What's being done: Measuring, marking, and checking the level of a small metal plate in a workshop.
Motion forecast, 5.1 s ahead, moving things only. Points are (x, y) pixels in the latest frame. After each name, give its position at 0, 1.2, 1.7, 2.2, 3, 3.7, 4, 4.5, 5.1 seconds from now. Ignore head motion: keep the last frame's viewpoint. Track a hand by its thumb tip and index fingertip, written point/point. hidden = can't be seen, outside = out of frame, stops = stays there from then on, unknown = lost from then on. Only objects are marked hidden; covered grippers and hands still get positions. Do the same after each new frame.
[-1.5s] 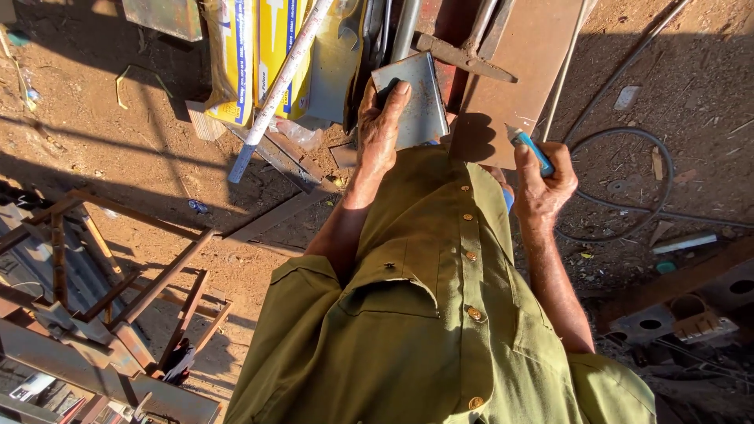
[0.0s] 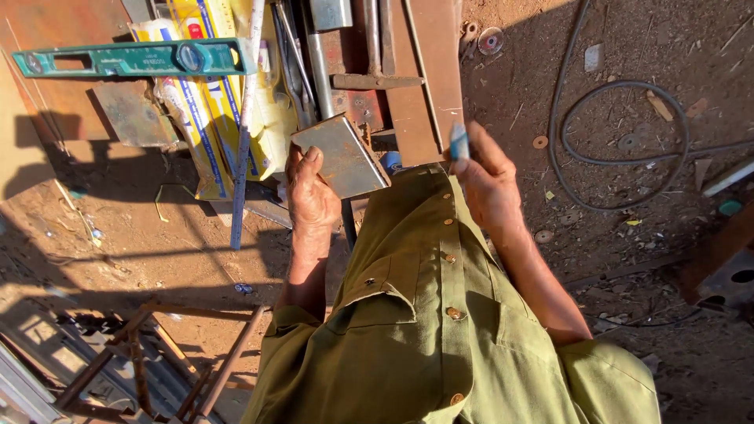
small square metal plate: (344, 157) (595, 353) outside outside outside outside outside outside outside
left hand: (315, 156)/(298, 140) (615, 351)/(607, 340) outside outside outside outside outside outside outside
right hand: (450, 164)/(467, 127) (565, 300)/(583, 294) outside/(569, 417) outside outside outside outside outside outside

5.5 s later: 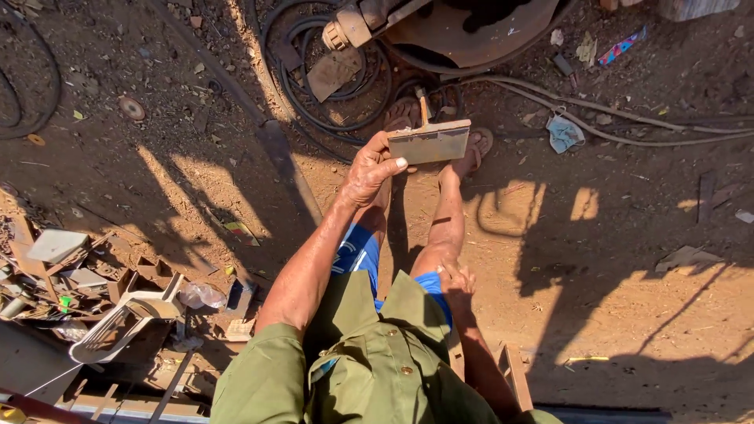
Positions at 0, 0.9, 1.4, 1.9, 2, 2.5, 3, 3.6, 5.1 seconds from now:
small square metal plate: (429, 143) outside outside outside outside outside outside outside hidden
left hand: (408, 160)/(400, 147) (471, 17)/(463, 4) (469, 15)/outside (469, 20)/outside (465, 22)/outside (466, 21)/outside (464, 34)/outside (420, 235)/(410, 206) outside
right hand: (439, 262)/(444, 255) (497, 240)/(463, 217) (475, 241)/(487, 241) (498, 241)/(495, 241) (500, 238)/(497, 236) (456, 244)/(464, 236) (453, 239)/(457, 236) (481, 271)/(492, 251) outside

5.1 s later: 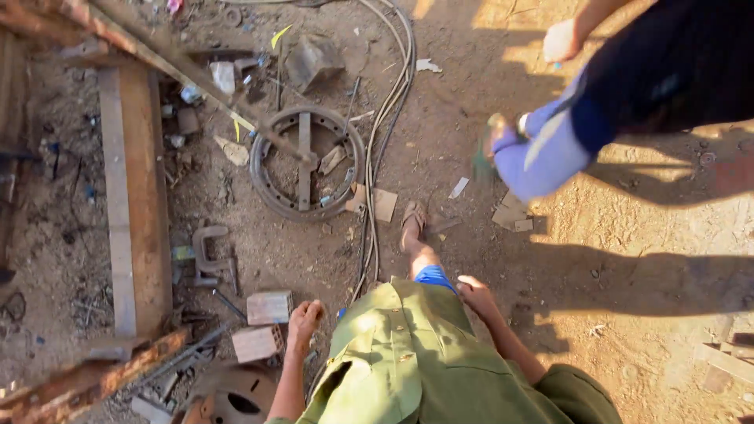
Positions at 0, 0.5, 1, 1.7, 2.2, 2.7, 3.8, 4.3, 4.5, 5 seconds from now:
left hand: (320, 306)/(321, 317) (373, 216)/(373, 217) outside outside outside outside unknown
right hand: (461, 286)/(457, 281) (465, 83)/(461, 77) (602, 123)/(597, 137) outside outside outside outside unknown

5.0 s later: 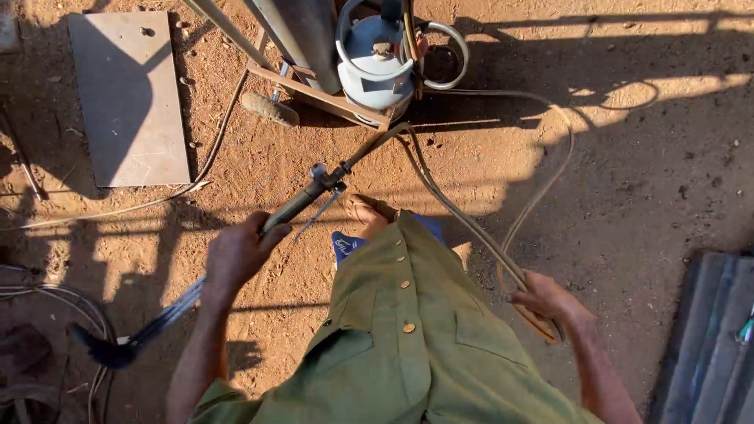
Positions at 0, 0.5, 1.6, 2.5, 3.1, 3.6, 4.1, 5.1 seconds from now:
gas cutting torch: (242, 247) (295, 376) (344, 377) outside outside outside outside outside
yellowish twin gas hose: (477, 230) (431, 248) (438, 155) (286, 205) outside outside outside outside
left hand: (286, 232)/(268, 222) (311, 378)/(289, 381) (334, 380)/(339, 386) outside outside outside outside outside
right hand: (511, 301)/(523, 291) (476, 305)/(480, 303) (410, 49)/(423, 49) (213, 239)/(217, 225) outside outside outside outside

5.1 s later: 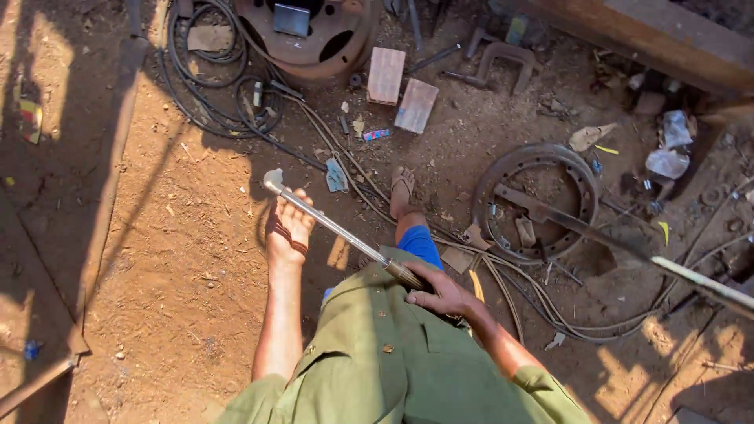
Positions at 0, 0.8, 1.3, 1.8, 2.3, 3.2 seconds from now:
gas cutting torch: (371, 253) (319, 65) (172, 42) (152, 57) (166, 68) (363, 5)
yellowish twin gas hose: (476, 285) hidden hidden hidden hidden (343, 121)
left hand: (282, 199)/(295, 192) outside outside outside outside (236, 161)/(240, 163)
right hand: (407, 293)/(398, 256) (365, 131)/(350, 147) (260, 119)/(260, 149) (239, 132)/(250, 153) (240, 137)/(251, 159) (353, 39)/(361, 44)

